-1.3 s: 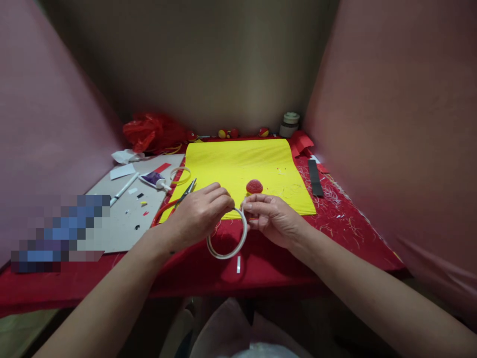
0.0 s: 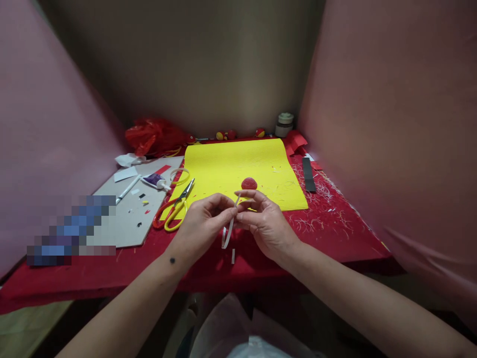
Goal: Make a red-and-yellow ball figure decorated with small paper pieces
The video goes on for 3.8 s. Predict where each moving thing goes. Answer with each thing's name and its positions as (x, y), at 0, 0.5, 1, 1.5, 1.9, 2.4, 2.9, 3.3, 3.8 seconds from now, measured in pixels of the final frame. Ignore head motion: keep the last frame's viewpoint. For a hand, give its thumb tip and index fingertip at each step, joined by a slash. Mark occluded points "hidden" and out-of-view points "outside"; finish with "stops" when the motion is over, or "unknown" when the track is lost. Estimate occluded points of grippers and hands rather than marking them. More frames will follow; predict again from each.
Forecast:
thin white tape roll: (229, 227) (215, 221) (206, 204) (220, 209) (223, 211) (228, 211) stops
left hand: (242, 210)/(238, 212) (221, 201)/(216, 203) (226, 185)/(221, 186) (250, 183)/(241, 193) (253, 183)/(241, 194) (255, 183)/(242, 193) (251, 187)/(243, 194) (251, 188)/(244, 195) (251, 189)/(247, 195)
right hand: (233, 217)/(242, 196) (257, 191)/(260, 183) (246, 194)/(245, 171) (247, 191)/(242, 168) (249, 190)/(244, 172) (253, 190)/(245, 173) (249, 183)/(247, 176) stops

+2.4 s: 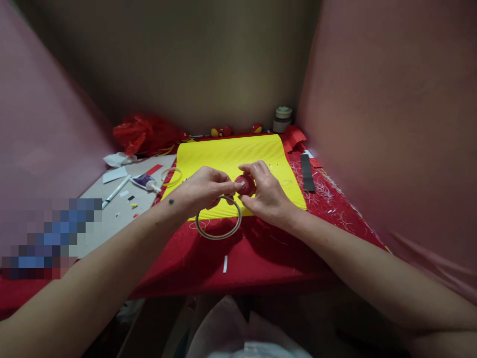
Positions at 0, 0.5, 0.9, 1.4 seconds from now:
right hand: (247, 192)/(238, 174) (242, 185)/(240, 177) (243, 181)/(240, 176) (240, 183)/(240, 175)

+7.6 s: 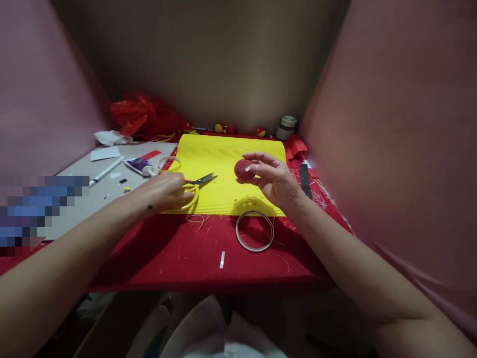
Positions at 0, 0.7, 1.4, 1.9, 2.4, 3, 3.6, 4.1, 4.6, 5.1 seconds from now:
red-and-yellow ball: (244, 171) (242, 174) (240, 174) (241, 176) (242, 175) (239, 177) (241, 180) (248, 174) (251, 172) (251, 174)
scissors with red and yellow handles: (190, 188) (172, 191) stops
left hand: (191, 189)/(183, 194) (246, 174)/(232, 177) (240, 178)/(231, 179) (242, 180)/(232, 180) (237, 179)/(230, 179) (241, 179)/(234, 176) (237, 178)/(234, 177) (228, 177)/(225, 177) (229, 180)/(228, 181) (229, 181)/(228, 184)
right hand: (250, 169)/(248, 158) (246, 172)/(245, 163) (245, 175)/(245, 163) (243, 177)/(244, 166) (242, 180)/(243, 161) (240, 185)/(244, 160) (237, 188)/(240, 169) (256, 169)/(252, 168) (257, 169)/(253, 168) (260, 171)/(248, 172)

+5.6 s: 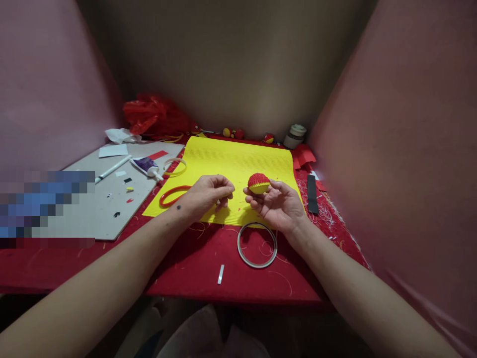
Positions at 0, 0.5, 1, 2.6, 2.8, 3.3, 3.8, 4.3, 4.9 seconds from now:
thin white tape roll: (257, 245) (257, 245) (257, 245) (258, 245) (258, 245) (248, 246) (228, 254) (220, 260) (206, 276)
red-and-yellow ball: (259, 184) (255, 185) (254, 185) (255, 196) stops
left hand: (236, 190)/(234, 192) (236, 190)/(234, 193) (235, 191)/(233, 194) (123, 209)/(122, 209) (111, 218)/(108, 217) (94, 223)/(101, 220) (117, 215)/(116, 219) (117, 215)/(119, 219) (109, 213)/(113, 215)
right hand: (268, 182)/(254, 182) (264, 186)/(257, 179) (253, 192)/(260, 181) (281, 226)/(284, 237) (281, 229)/(282, 240) (279, 215)/(279, 218) (251, 207)/(251, 214) (232, 208)/(236, 218) (192, 223)/(206, 236)

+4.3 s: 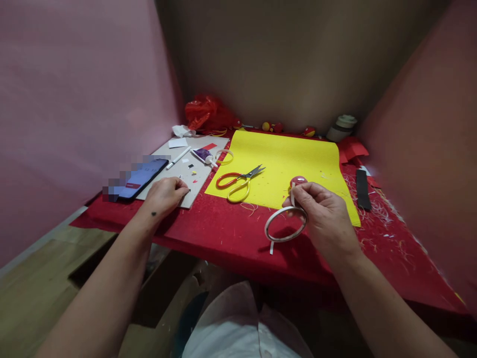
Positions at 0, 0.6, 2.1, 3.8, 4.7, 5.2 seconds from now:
thin white tape roll: (285, 224) (271, 236) (280, 233) (289, 238) (292, 236) (285, 204)
scissors with red and yellow handles: (240, 182) (240, 182) (245, 181) (245, 206) (242, 191) (241, 184)
left hand: (187, 190)/(186, 193) (184, 187)/(184, 189) (238, 188)/(235, 185) (237, 204)/(243, 201) unknown
right hand: (290, 186)/(291, 196) (254, 196)/(265, 208) (294, 197)/(298, 200) (301, 209)/(294, 204) (306, 204)/(302, 200) (293, 214)/(285, 218)

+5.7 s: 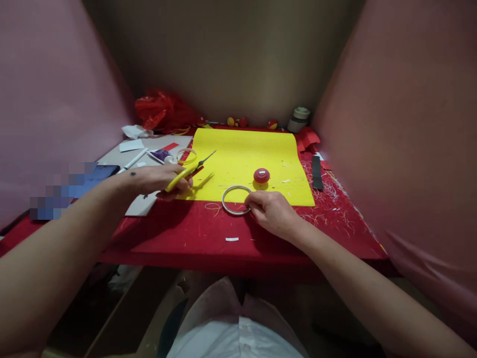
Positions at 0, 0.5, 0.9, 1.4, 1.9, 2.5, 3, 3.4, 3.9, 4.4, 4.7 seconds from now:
scissors with red and yellow handles: (202, 180) (200, 176) (191, 175) stops
right hand: (252, 205)/(245, 211) (251, 186)/(249, 183) (245, 179)/(245, 164) (245, 173)/(244, 164) (250, 167)/(247, 169) (247, 171)/(249, 178) (249, 174)/(252, 180) (248, 172)/(247, 177) (248, 171)/(251, 180) (252, 174)/(253, 177) (253, 172)/(253, 176)

